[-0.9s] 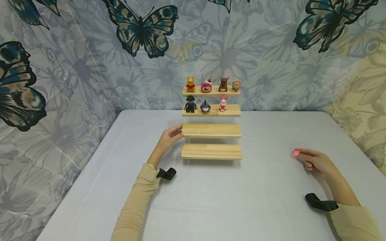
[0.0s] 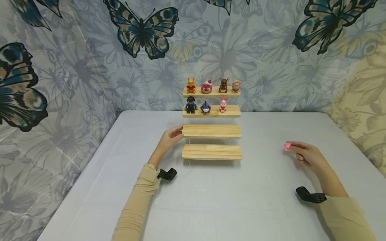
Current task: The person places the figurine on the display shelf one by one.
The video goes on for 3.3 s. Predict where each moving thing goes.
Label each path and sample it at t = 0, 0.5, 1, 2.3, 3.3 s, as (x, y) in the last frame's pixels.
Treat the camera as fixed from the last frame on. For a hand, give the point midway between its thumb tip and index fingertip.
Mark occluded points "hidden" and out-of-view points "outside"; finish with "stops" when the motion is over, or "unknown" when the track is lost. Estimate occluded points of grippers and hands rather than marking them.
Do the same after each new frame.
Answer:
small pink figurine: (288, 146) (281, 137) (271, 129) (242, 109) (235, 108)
right hand: (294, 145) (287, 136) (278, 128) (248, 107) (242, 105)

